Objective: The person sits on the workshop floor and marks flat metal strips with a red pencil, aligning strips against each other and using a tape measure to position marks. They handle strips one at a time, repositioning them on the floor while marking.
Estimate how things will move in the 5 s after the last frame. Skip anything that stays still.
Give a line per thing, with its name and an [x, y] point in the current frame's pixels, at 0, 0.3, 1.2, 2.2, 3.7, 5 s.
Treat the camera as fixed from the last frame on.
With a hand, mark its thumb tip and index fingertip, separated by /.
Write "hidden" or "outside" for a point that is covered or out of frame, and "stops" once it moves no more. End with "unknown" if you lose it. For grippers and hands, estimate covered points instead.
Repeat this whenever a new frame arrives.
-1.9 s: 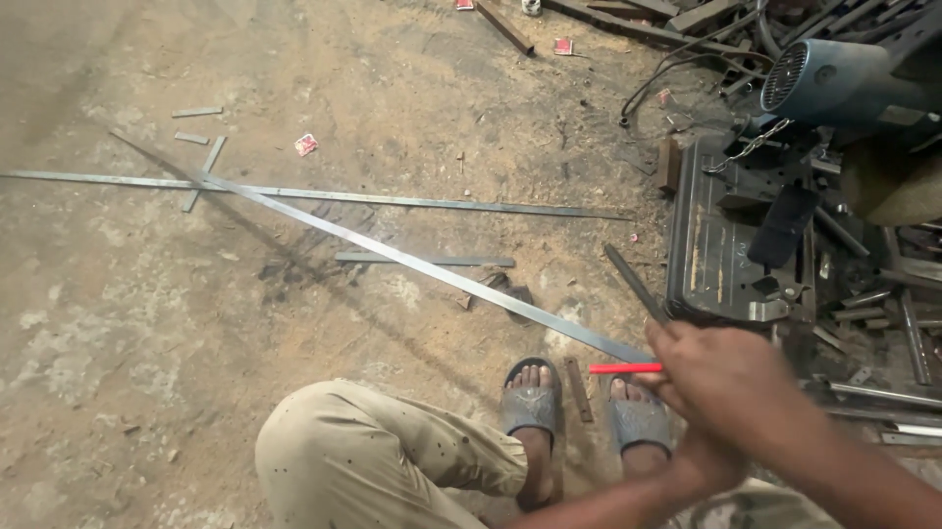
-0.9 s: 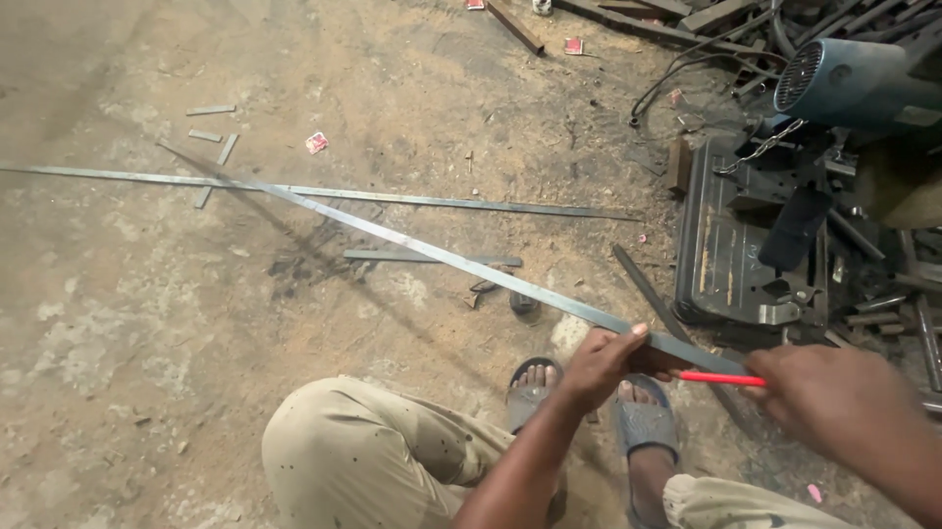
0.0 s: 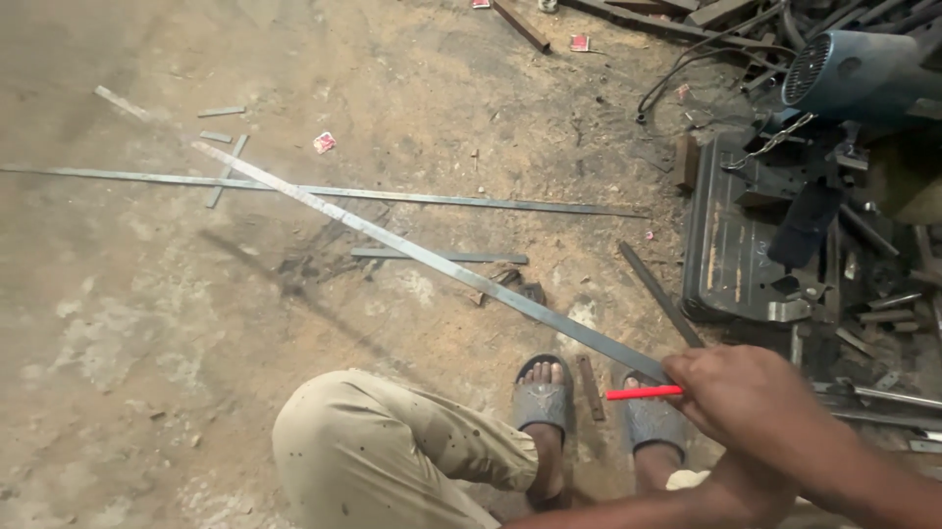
red pencil: [645, 392] [645, 403] [641, 423] [645, 413] [544, 402] [476, 344]
long flat metal strip: [442, 264] [427, 263] [417, 260] [466, 298] [358, 266] [353, 247]
left hand: [811, 515]/[814, 501] [758, 498]/[766, 482] [557, 339]/[578, 354] [559, 343]/[579, 360] [451, 322]/[468, 336] [409, 317]/[432, 310]
right hand: [685, 402]/[669, 370] [692, 411]/[671, 384] [681, 411]/[675, 399] [673, 428]/[681, 406] [577, 407]/[571, 380] [510, 348]/[510, 328]

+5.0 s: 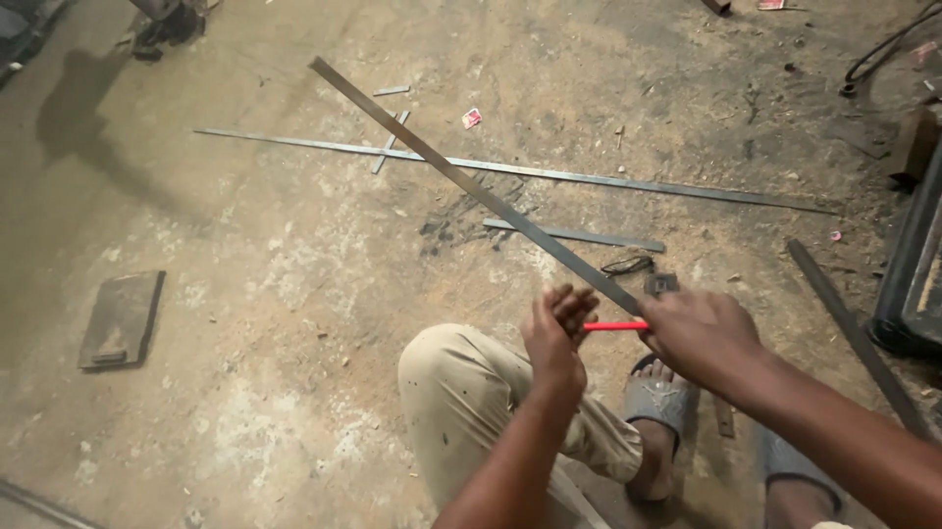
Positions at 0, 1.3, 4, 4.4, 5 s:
red pencil: [615, 326] [653, 353] hidden hidden [891, 382]
long flat metal strip: [508, 215] [544, 235] [513, 277] [550, 252] [544, 316]
left hand: [550, 289]/[573, 285] [505, 186]/[417, 130] [458, 239]/[478, 238] [387, 227]/[429, 226] [471, 296]/[512, 291]
right hand: [652, 336]/[656, 317] [682, 363]/[681, 340] unknown

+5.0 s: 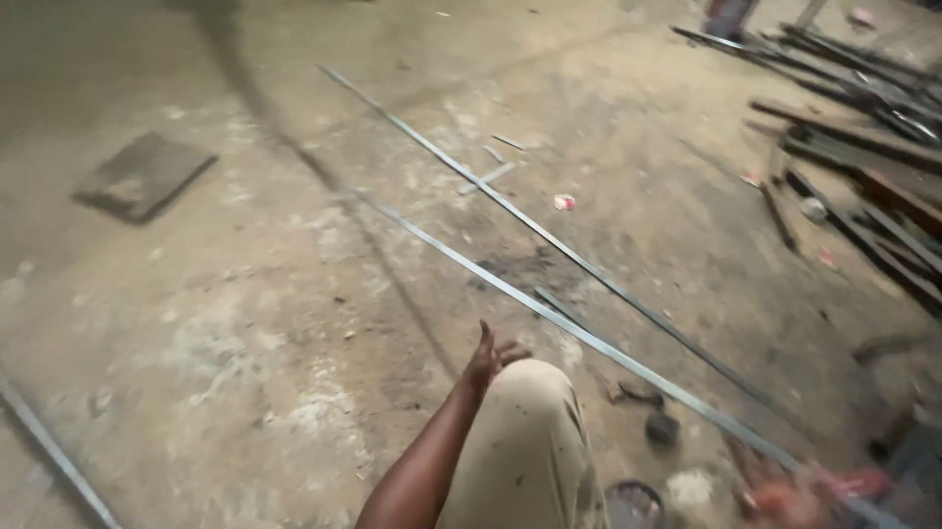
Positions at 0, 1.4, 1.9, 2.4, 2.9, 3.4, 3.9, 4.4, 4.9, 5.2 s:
red pencil: [854, 483] hidden hidden hidden [575, 411] [704, 495] outside outside outside outside
long flat metal strip: [596, 342] [468, 318] [471, 325] [458, 313] [368, 238] [339, 215] [287, 147] [363, 228] hidden hidden
long flat metal strip: [542, 232] [542, 232] [542, 232] [542, 232] [542, 232] [542, 232] [542, 232] [542, 232] [535, 250] [543, 260]
left hand: [480, 318]/[506, 337] [424, 300]/[458, 309] [400, 285]/[432, 293] [409, 305]/[426, 318] [529, 391]/[582, 408] [454, 341]/[486, 357] [381, 267]/[362, 285] [570, 312]/[560, 300] [668, 363]/[672, 342] [666, 362]/[673, 350]

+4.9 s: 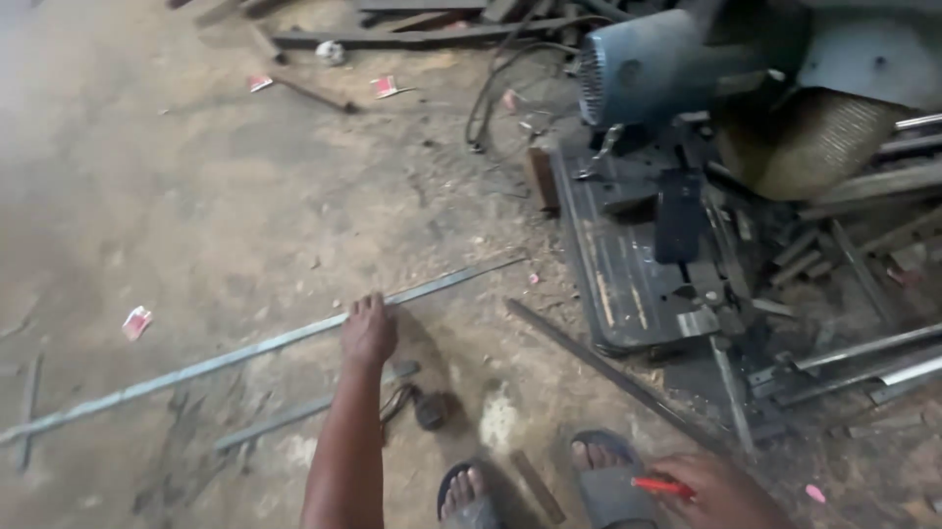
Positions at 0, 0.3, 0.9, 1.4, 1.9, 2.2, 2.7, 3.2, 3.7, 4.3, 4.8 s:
red pencil: [664, 486] [710, 525] [702, 505] [677, 472] [679, 495] [680, 490] [681, 488] [682, 479] [686, 478] [685, 470] [690, 465]
long flat metal strip: [213, 364] [242, 350] [263, 351] [292, 364] [587, 433] [578, 442] [751, 414] [771, 426] [834, 397] [750, 389] [661, 405]
left hand: [399, 326]/[385, 305] [405, 314]/[402, 297] [416, 316]/[414, 304] [418, 347]/[416, 339] [648, 440]/[644, 412] [539, 467]/[531, 440] [654, 437]/[661, 392] [487, 427]/[483, 420] [613, 423]/[617, 394] [529, 406]/[523, 394] [551, 422]/[544, 396]
right hand: [669, 501]/[651, 466] outside/[694, 500] [696, 519]/[683, 494] [687, 486]/[665, 455] [680, 519]/[669, 492] [676, 511]/[665, 485] [679, 508]/[667, 484] [677, 497]/[669, 476] [676, 495]/[668, 475] [670, 485]/[663, 468] [678, 479]/[673, 460]

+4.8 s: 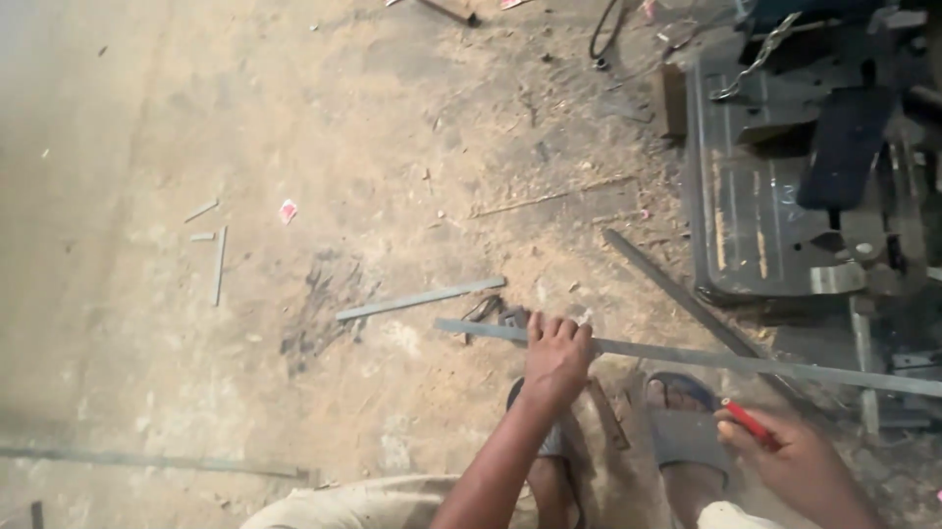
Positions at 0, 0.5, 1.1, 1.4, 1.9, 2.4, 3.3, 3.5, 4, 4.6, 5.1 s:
red pencil: [749, 423] [767, 423] [739, 420] [725, 411] [745, 395] [794, 403] [705, 399] [705, 398] [710, 396] [662, 392] [639, 388]
long flat metal strip: [706, 359] [763, 345] [763, 345] [763, 345] [763, 345] [763, 345] [763, 345] [763, 345] [799, 341] [814, 370] [803, 367]
short rusty metal strip: [608, 414] [608, 414] [610, 386] [614, 411] [664, 403] [691, 405] [702, 366] [693, 370] [698, 369] [647, 369] [641, 366]
left hand: [598, 354]/[595, 328] [691, 403]/[697, 370] [588, 405]/[600, 391] [590, 407]/[600, 398] [623, 402]/[629, 391] [638, 392]/[650, 390] [582, 380]/[586, 376] [530, 343]/[530, 331] [556, 332]/[561, 337] [588, 360]/[601, 366] [603, 375]/[598, 361]
right hand: [731, 434]/[731, 415] [738, 431]/[736, 416] [717, 428]/[717, 411] [710, 423]/[711, 401] [709, 412]/[697, 411] [756, 415]/[744, 413] [712, 409]/[706, 364] [717, 410]/[705, 363] [721, 406]/[711, 363] [689, 404]/[670, 362] [650, 401]/[645, 361]

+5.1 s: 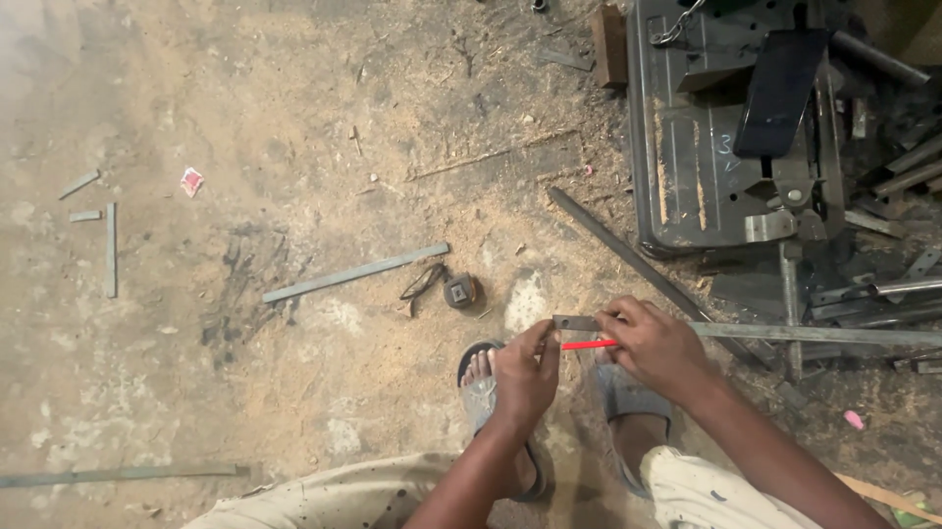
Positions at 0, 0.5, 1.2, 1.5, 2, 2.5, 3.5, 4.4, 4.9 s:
red pencil: [590, 345] [605, 337] [602, 339] [661, 328] [644, 341] [643, 340] [627, 335] [652, 376] [633, 347]
short rusty metal strip: [592, 323] [593, 322] [592, 321] [595, 323] [596, 325] [596, 325] [593, 325] [613, 349] [613, 332]
left hand: [555, 336]/[549, 323] [555, 338]/[549, 321] [555, 335]/[548, 322] [550, 332]/[545, 323] [551, 332]/[546, 325] [551, 333]/[547, 327] [556, 332]/[550, 327] [601, 370]/[605, 374] [547, 343]/[545, 334]
right hand: [602, 357]/[596, 318] [623, 347]/[610, 308] [624, 344]/[608, 316] [647, 344]/[651, 302] [656, 349]/[637, 317] [657, 350]/[637, 315] [644, 352]/[629, 317] [635, 398]/[632, 378] [652, 361]/[627, 330]

